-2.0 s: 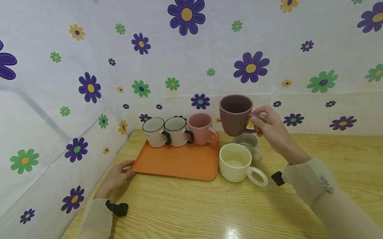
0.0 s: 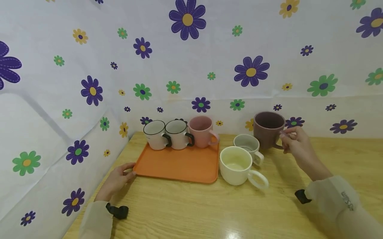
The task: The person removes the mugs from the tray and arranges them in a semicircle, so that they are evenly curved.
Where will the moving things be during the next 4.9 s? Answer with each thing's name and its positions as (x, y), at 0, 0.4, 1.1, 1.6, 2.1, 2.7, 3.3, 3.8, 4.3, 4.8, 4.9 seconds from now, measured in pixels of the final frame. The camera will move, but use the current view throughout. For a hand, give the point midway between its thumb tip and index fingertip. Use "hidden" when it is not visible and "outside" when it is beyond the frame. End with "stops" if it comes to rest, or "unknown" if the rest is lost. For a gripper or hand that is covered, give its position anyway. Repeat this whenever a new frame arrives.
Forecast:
right hand: (279, 133) (277, 139) (276, 141) (273, 142) (272, 144) (280, 134) (271, 114) (247, 111) (228, 114) (219, 121) (217, 122)

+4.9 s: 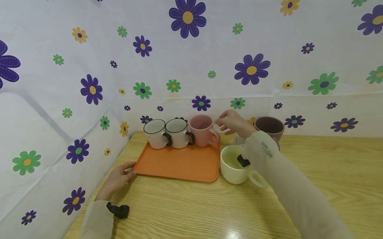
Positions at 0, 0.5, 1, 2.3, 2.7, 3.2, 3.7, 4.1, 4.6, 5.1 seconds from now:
pink mug: (201, 131) (201, 131) (201, 130) (207, 116) (210, 114) (218, 114) (235, 109) (249, 105) (265, 103) (281, 103)
right hand: (218, 121) (212, 125) (211, 129) (219, 114) (224, 113) (232, 112) (249, 107) (264, 104) (282, 102) (295, 104)

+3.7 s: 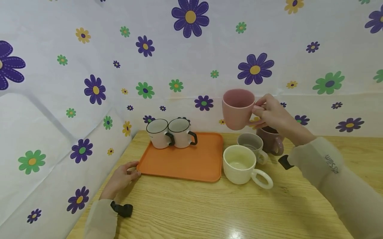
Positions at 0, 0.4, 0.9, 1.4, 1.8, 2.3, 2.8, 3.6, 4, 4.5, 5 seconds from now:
pink mug: (238, 109) (253, 105) (268, 103) (285, 103) (296, 103) (310, 107) (316, 116) (310, 136) (307, 140) (304, 141) (304, 137)
right hand: (253, 107) (268, 104) (286, 102) (299, 104) (307, 107) (319, 113) (322, 122) (320, 142) (316, 147) (318, 144) (319, 137)

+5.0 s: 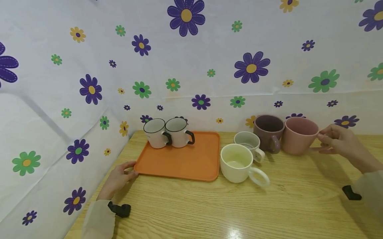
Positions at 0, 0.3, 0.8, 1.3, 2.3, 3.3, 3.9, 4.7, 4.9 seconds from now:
right hand: (314, 135) (313, 134) (313, 134) (309, 132) (310, 130) (293, 99) (259, 97) (221, 108) (217, 110)

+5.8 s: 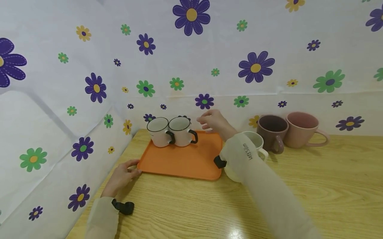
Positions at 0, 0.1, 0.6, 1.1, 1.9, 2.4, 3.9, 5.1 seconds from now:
white mug with black rim and handle: (181, 131) (181, 131) (181, 131) (181, 132) (183, 130) (183, 121) (218, 107) (264, 109)
right hand: (200, 118) (199, 120) (190, 128) (191, 128) (191, 126) (192, 120) (229, 109) (277, 113)

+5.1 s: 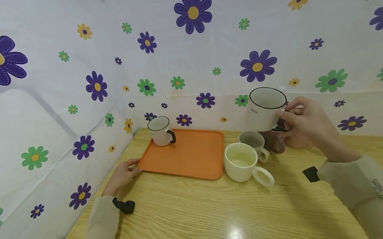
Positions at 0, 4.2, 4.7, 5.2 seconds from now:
white mug with black rim and handle: (266, 109) hidden hidden (333, 152)

